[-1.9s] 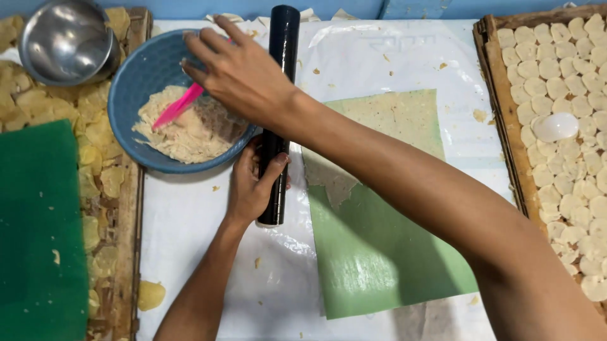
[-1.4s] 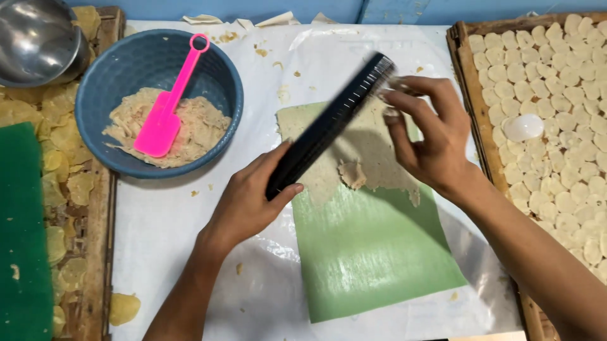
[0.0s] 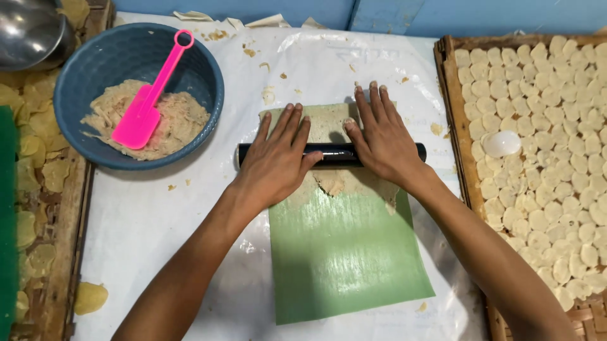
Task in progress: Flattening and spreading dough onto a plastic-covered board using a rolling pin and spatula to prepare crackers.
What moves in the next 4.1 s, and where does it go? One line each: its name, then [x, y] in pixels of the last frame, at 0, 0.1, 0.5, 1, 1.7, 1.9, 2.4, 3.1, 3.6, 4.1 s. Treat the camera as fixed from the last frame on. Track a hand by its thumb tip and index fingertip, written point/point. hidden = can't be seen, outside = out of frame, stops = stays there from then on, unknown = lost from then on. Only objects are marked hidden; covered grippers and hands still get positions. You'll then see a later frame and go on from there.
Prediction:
black rolling pin: [331, 154] [331, 157] [328, 167] [331, 152] [331, 142] [332, 163] [325, 169] [333, 195] [333, 178] [328, 149]
left hand: [322, 154]/[307, 120] [314, 173]/[307, 130] [305, 177]/[311, 150] [322, 152]/[301, 116] [316, 112]/[297, 82] [317, 162]/[301, 130] [300, 146]/[288, 115] [297, 203]/[303, 180] [318, 187]/[299, 151] [307, 117]/[287, 84]
right hand: [346, 122]/[358, 90] [351, 126]/[358, 95] [357, 142]/[366, 113] [355, 115]/[370, 82] [357, 85]/[375, 61] [351, 143]/[369, 105] [360, 135]/[376, 104] [372, 205]/[376, 172] [368, 162]/[364, 137] [361, 101]/[370, 79]

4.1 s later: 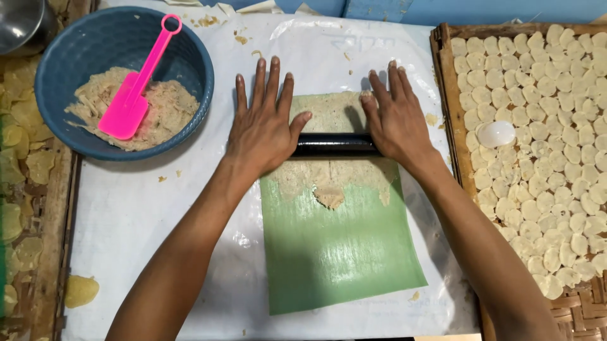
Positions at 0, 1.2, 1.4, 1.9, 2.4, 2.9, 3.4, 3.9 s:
black rolling pin: [328, 145] [331, 186] [333, 187] [335, 207] [347, 171] [338, 133] [338, 152] [339, 133]
light green plastic sheet with dough: [335, 197] [335, 197] [335, 197] [335, 197] [333, 179] [332, 168] stops
left hand: [307, 112]/[287, 76] [293, 186]/[313, 165] [302, 193]/[311, 170] [290, 227]/[310, 203] [294, 187]/[311, 158] [287, 165]/[295, 130] [291, 161]/[313, 137] [318, 117]/[301, 80]
right hand: [364, 96]/[372, 73] [376, 154]/[379, 126] [371, 163]/[378, 134] [362, 230]/[376, 176] [337, 288]/[325, 245] [332, 277]/[326, 229] [355, 135]/[351, 112] [358, 90]/[371, 58]

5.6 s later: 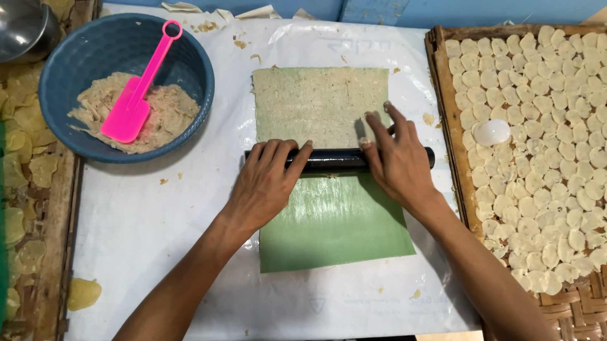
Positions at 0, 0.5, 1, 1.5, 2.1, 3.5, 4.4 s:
black rolling pin: [340, 159] [341, 179] [335, 173] [333, 147] [339, 163] [343, 209] [341, 159]
left hand: [291, 161]/[312, 142] [301, 205]/[317, 183] [303, 183]/[308, 156] [312, 138]/[297, 106] [322, 171]/[302, 129] [307, 222]/[307, 207] [329, 142]/[305, 107]
right hand: [363, 138]/[367, 115] [359, 185]/[361, 149] [376, 154]/[371, 137] [358, 111]/[364, 86] [366, 145]/[372, 112] [376, 225]/[383, 203] [356, 127]/[359, 105]

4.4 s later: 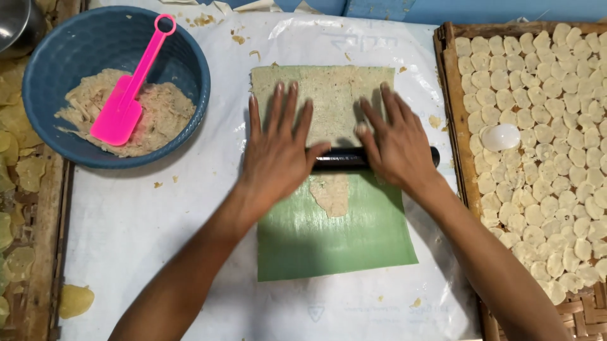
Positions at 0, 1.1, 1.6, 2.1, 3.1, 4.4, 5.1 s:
black rolling pin: [342, 158] [346, 220] [346, 213] [346, 193] [347, 180] [346, 183] [342, 143]
left hand: [330, 142]/[306, 104] [312, 249]/[305, 227] [310, 225]/[312, 205] [316, 198]/[310, 171] [316, 193]/[305, 165] [309, 188]/[303, 177] [312, 132]/[294, 100]
right hand: [359, 125]/[362, 102] [375, 253]/[377, 223] [380, 216]/[378, 205] [353, 220]/[348, 207] [347, 218]/[336, 205] [384, 191]/[385, 160] [367, 121]/[372, 93]

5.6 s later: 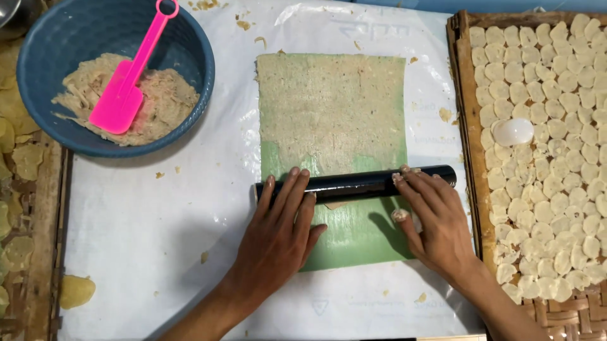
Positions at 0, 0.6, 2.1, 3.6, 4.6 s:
black rolling pin: [355, 187] [354, 192] [355, 188] [346, 157] [345, 211]
left hand: [326, 226]/[312, 196] [315, 189]/[322, 179] [329, 175]/[306, 132] [299, 165]/[304, 137] [318, 241]/[308, 203]
right hand: [398, 210]/[399, 179] [400, 167]/[394, 154] [383, 171]/[395, 132] [374, 138]/[371, 125] [384, 244]/[381, 212]

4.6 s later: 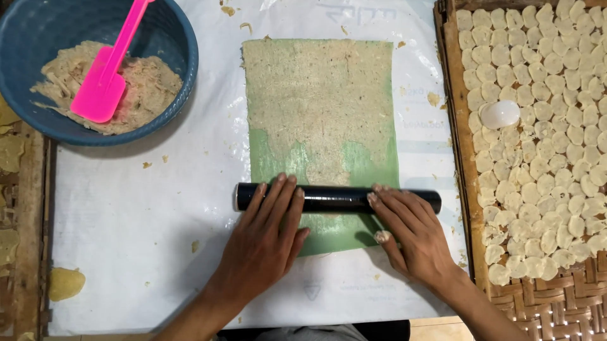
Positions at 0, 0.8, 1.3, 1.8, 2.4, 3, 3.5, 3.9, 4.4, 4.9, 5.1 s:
black rolling pin: [338, 199] [335, 130] [332, 141] [339, 171] [344, 206] [346, 233] [340, 151] [341, 180] [344, 221] [278, 68] [271, 84]
left hand: [311, 229]/[300, 191] [297, 144]/[300, 111] [314, 154]/[286, 109] [318, 187]/[299, 137] [325, 265]/[304, 212] [308, 252]/[310, 228] [303, 163]/[306, 123] [325, 240]/[308, 188] [311, 227]/[319, 212] [256, 124]/[246, 97] [250, 129]/[258, 112]
right hand: [377, 230]/[374, 198] [364, 147]/[369, 112] [360, 135]/[364, 95] [375, 180]/[377, 135] [382, 256]/[385, 214] [377, 250]/[380, 208] [366, 161]/[370, 125] [375, 209]/[382, 158] [399, 218]/[389, 196] [245, 95]/[239, 59] [164, 44]/[106, 14]

